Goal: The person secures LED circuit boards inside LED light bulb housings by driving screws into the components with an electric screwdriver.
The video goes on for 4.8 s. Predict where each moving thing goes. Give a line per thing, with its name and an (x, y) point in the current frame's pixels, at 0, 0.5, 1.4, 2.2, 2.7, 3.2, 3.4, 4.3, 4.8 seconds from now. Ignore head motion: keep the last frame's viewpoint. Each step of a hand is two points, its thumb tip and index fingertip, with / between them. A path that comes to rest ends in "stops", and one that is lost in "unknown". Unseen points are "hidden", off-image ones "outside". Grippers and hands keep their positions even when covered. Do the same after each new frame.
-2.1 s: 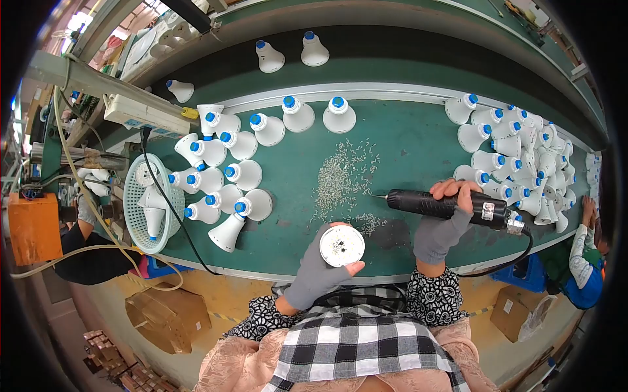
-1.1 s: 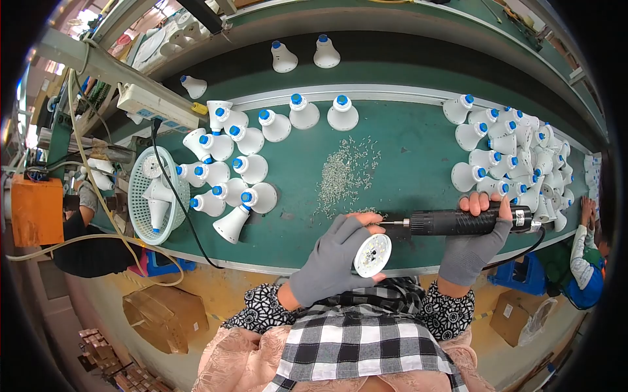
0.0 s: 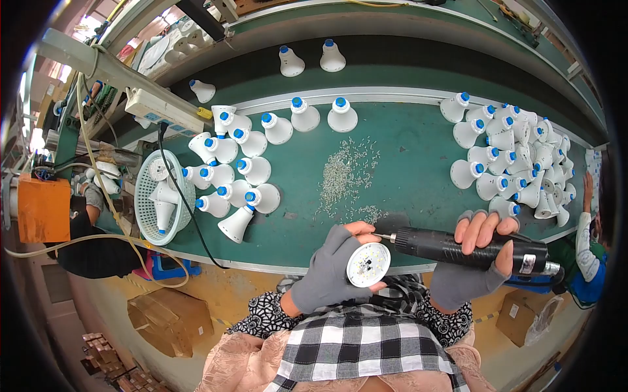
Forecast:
black electric screwdriver: (471, 251) (471, 247) (482, 251) (462, 246) (462, 247) (467, 252) (470, 263) (479, 206) (451, 190)
white LED bulb housing: (367, 265) (366, 266) (357, 258) (361, 266) (363, 267) (365, 267) (366, 268) (328, 235) (335, 232)
left hand: (380, 283)/(379, 239) (375, 280)/(378, 240) (377, 282)/(365, 236) (379, 295)/(374, 248) (380, 294)/(373, 245) (382, 291)/(372, 244) (382, 288)/(374, 244) (320, 245)/(338, 213) (346, 250)/(345, 219)
right hand: (510, 246)/(504, 225) (518, 239)/(509, 219) (533, 242)/(525, 226) (515, 229)/(503, 215) (513, 229)/(504, 217) (520, 241)/(510, 222) (519, 261)/(510, 239) (514, 197)/(508, 185) (455, 170)/(453, 172)

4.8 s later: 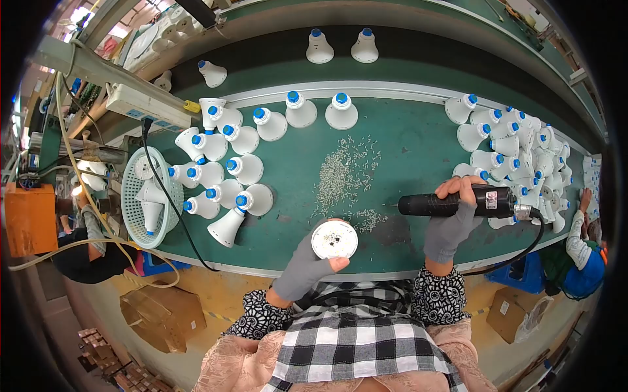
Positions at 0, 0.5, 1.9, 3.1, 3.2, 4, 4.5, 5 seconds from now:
black electric screwdriver: (459, 204) (472, 223) (480, 261) (471, 267) (470, 267) (468, 307) (469, 297) (448, 208)
white LED bulb housing: (334, 241) (362, 258) (370, 278) (367, 279) (368, 279) (367, 282) (369, 289) (320, 249)
left hand: (346, 261)/(344, 226) (377, 288)/(375, 240) (381, 306)/(388, 257) (379, 304)/(382, 256) (379, 304)/(383, 257) (381, 311)/(382, 263) (375, 317)/(374, 263) (315, 255)/(339, 232)
right hand: (466, 183)/(462, 184) (508, 204)/(500, 199) (526, 263)/(519, 239) (522, 252)/(512, 232) (521, 251)/(511, 231) (498, 339)/(503, 292) (494, 323)/(498, 277) (469, 190)/(463, 186)

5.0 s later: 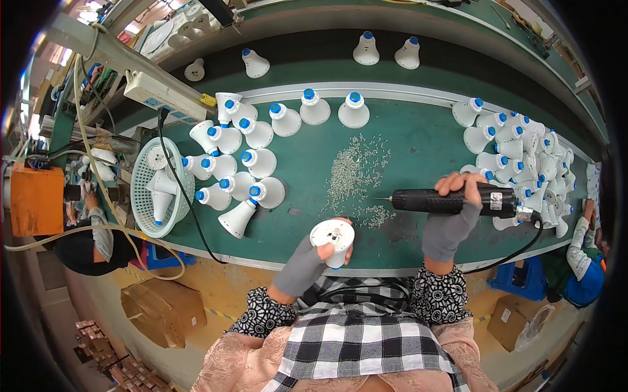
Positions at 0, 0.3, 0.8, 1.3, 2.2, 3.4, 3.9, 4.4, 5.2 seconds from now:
black electric screwdriver: (455, 201) (439, 192) (454, 201) (461, 218) (485, 239) (464, 256) (467, 274) (469, 279) (477, 269)
white LED bulb housing: (332, 239) (330, 234) (345, 244) (369, 256) (356, 244) (369, 276) (370, 275) (365, 271) (367, 285)
left hand: (327, 243)/(350, 224) (335, 243)/(342, 226) (358, 267)/(356, 226) (380, 280)/(382, 235) (362, 272)/(367, 224) (375, 304)/(384, 256) (376, 302)/(386, 255) (372, 302)/(381, 256) (376, 312)/(385, 264)
right hand: (475, 183)/(469, 180) (448, 175)/(447, 173) (484, 180)/(474, 181) (505, 195)/(496, 193) (533, 232)/(525, 218) (512, 240)/(501, 220) (511, 269)/(505, 243) (522, 275)/(514, 251) (530, 264)/(522, 242)

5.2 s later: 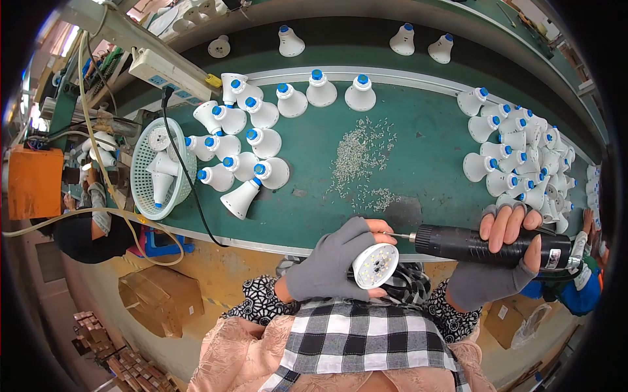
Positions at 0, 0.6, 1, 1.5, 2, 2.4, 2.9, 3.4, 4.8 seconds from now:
black electric screwdriver: (489, 246) (493, 247) (485, 252) (471, 251) (471, 252) (469, 273) (471, 272) (474, 259) (470, 231)
white LED bulb housing: (375, 266) (372, 266) (371, 252) (371, 255) (370, 255) (370, 255) (369, 260) (371, 264) (458, 150)
left hand: (383, 294)/(394, 243) (376, 294)/(391, 246) (381, 281)/(384, 233) (382, 283)/(387, 235) (383, 283)/(387, 235) (384, 284)/(387, 235) (382, 290)/(388, 241) (380, 295)/(387, 246) (496, 133)/(501, 108)
right hand: (540, 241)/(532, 220) (529, 272)/(529, 231) (540, 254)/(529, 225) (523, 250)/(511, 219) (522, 255)/(511, 222) (506, 308)/(509, 254) (487, 304)/(497, 251) (466, 281)/(474, 230) (478, 221)/(473, 217)

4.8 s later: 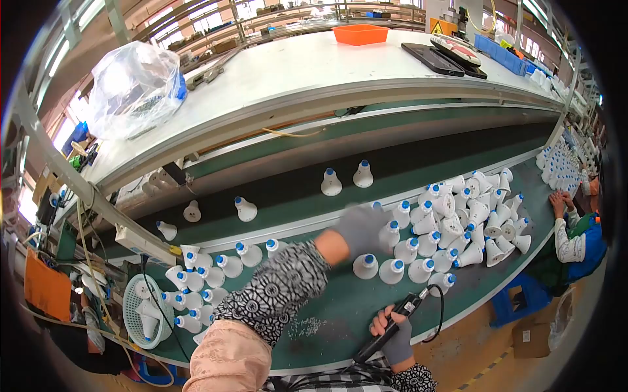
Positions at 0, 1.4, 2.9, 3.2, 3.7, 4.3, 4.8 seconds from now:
black electric screwdriver: (391, 325) (386, 328) (384, 330) (382, 332) stops
white LED bulb housing: (363, 175) (241, 247) (224, 255) stops
white LED bulb housing: (331, 182) (331, 182) (148, 262) (141, 316) (143, 314) (145, 311) hidden
white LED bulb housing: (245, 210) (245, 210) (245, 210) (245, 210) (245, 210) (263, 202) (141, 322)
left hand: (380, 243)/(381, 217) (234, 248)/(239, 238) (138, 271)/(136, 259) (135, 314)/(129, 308) (184, 249)/(178, 237) (264, 202)/(260, 194) (136, 321)/(128, 316)

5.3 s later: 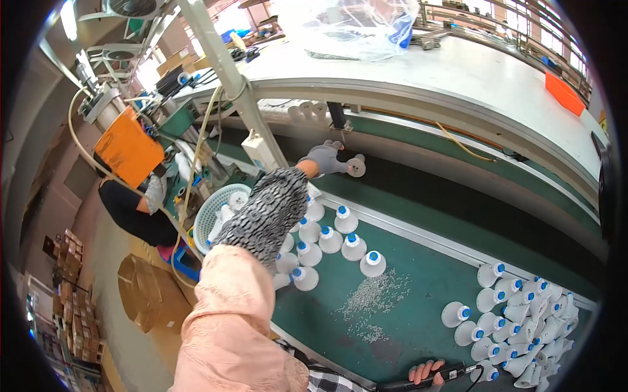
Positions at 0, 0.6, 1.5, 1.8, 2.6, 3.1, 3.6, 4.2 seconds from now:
black electric screwdriver: (422, 382) (421, 379) (416, 373) (397, 379) (393, 376) (437, 358) (442, 375) (443, 385)
white LED bulb housing: (356, 167) (360, 169) (392, 333) (374, 361) (357, 355) (343, 343) (368, 316) (358, 334)
left hand: (350, 168)/(339, 148) (360, 176)/(362, 166) (395, 345)/(408, 317) (372, 377)/(387, 346) (355, 378)/(372, 351) (344, 353)/(358, 342) (369, 313)/(381, 316) (363, 334)/(375, 333)
right hand: (441, 374)/(436, 368) (441, 372)/(437, 368) (408, 367)/(428, 349) (384, 372)/(399, 357) (383, 373)/(397, 359) (458, 353)/(462, 348) (470, 370)/(469, 366) (470, 380)/(467, 378)

